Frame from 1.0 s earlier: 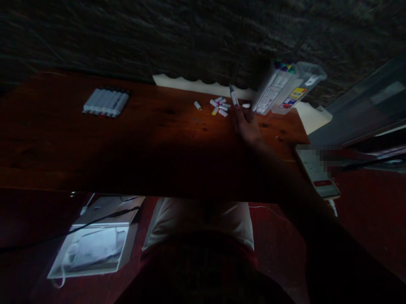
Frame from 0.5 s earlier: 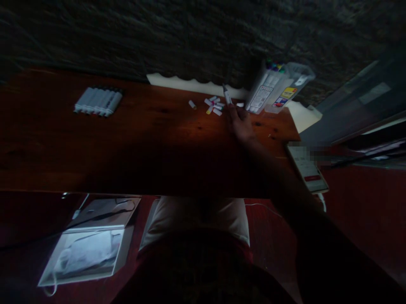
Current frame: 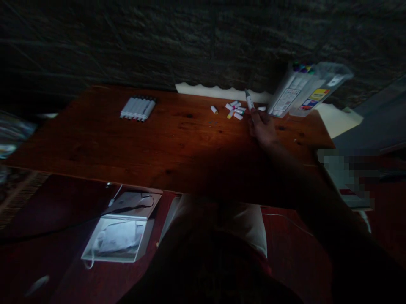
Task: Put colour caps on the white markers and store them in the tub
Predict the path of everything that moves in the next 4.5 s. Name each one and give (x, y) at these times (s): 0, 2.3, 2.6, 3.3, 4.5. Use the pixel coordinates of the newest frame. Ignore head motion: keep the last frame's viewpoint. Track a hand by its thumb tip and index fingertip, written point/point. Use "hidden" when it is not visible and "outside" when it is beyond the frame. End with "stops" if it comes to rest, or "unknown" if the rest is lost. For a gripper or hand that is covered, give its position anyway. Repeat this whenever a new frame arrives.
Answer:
white marker with pink tips: (250, 102) (266, 111) (264, 111) (235, 104) (228, 108)
left hand: (192, 227)/(198, 210) (221, 108)/(220, 115) (220, 109)/(219, 111) (225, 116)/(228, 114) (222, 114)/(226, 107)
right hand: (252, 105)/(245, 114) (252, 105)/(254, 122) (251, 107)/(254, 123) (239, 107)/(238, 107) (271, 91)/(276, 86)

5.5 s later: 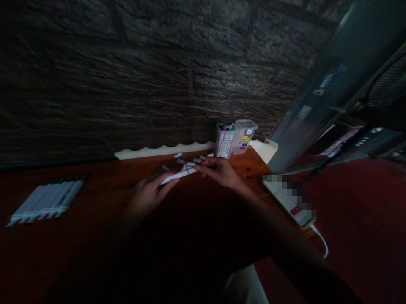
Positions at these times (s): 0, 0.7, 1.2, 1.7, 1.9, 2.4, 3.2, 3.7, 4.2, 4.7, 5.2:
white marker with pink tips: (179, 175) (182, 173) (183, 173) (245, 117) (255, 101) (231, 125) hidden hidden hidden hidden hidden
white dual-tip marker: (70, 196) (70, 196) (70, 196) (70, 196) (70, 196) (70, 196) (70, 196) (118, 191) (163, 186) (155, 182) (153, 179)
white cap with pink end: (199, 167) hidden hidden (221, 122) (238, 116) hidden hidden hidden hidden hidden hidden
white cap with pink end: hidden hidden (200, 164) (270, 111) (272, 88) (234, 121) hidden hidden hidden hidden hidden
right hand: (198, 169)/(199, 172) (203, 155)/(200, 175) (191, 170)/(190, 170) (257, 112)/(258, 122) (260, 93)/(268, 89) (230, 124)/(229, 125) (215, 143)/(215, 152) (203, 168)/(201, 171) (194, 173)/(190, 169) (200, 175)/(193, 170) (198, 176)/(193, 173)

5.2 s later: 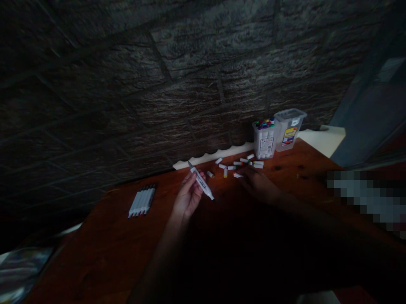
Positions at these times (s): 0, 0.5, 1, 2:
white dual-tip marker: (202, 182) (201, 181) (207, 180) (219, 181)
left hand: (197, 174)/(197, 170) (197, 171)/(196, 170) (203, 174)/(198, 171) (217, 178)/(215, 177)
right hand: (241, 178)/(235, 175) (241, 179)/(237, 176) (244, 175)/(242, 166) (229, 193)/(225, 189)

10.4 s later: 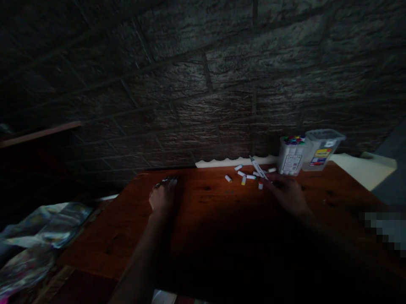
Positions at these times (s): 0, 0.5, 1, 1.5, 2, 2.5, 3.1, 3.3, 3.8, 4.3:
white dual-tip marker: (258, 169) (259, 169) (261, 165) (265, 174) (261, 175) (252, 188) (257, 192) stops
white dual-tip marker: hidden hidden (227, 179) (228, 187) (228, 185) (224, 180) (222, 180) (227, 185) (228, 190) (229, 191)
white cap with teal end: hidden hidden hidden hidden (280, 179) (280, 179) (277, 176) (277, 178) (277, 172) (270, 173)
left hand: (174, 185)/(169, 185) (180, 186)/(179, 186) (229, 178)/(229, 172) (230, 183)/(233, 179) (230, 181)/(231, 177) (224, 178)/(224, 173) (223, 180)/(224, 169) (227, 183)/(228, 174) (228, 186)/(231, 179) (229, 192)/(229, 184)
right hand: (264, 180)/(263, 177) (264, 178)/(262, 175) (265, 175)/(262, 171) (260, 181)/(257, 178) (258, 181)/(255, 181) (256, 198)/(256, 195) (278, 180)/(277, 177) (276, 180)/(275, 180) (274, 175)/(275, 170) (269, 179)/(270, 173)

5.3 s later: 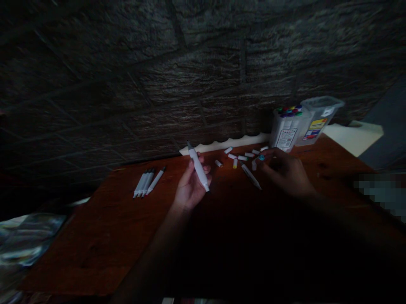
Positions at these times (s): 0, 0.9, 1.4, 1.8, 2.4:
white dual-tip marker: (251, 176) (251, 176) (251, 176) (249, 173) (242, 173)
white dual-tip marker: (199, 168) (207, 168) (207, 166) (208, 168) (204, 166)
white cap with teal end: (261, 158) (261, 172) hidden hidden hidden
left hand: (194, 157)/(198, 156) (206, 160)/(206, 159) (208, 161)/(206, 159) (209, 162)/(206, 159) (203, 161)/(204, 157)
right hand: (260, 162)/(260, 156) (263, 176)/(255, 172) (257, 173)/(255, 172) (254, 180)/(249, 176) (252, 182)/(244, 175)

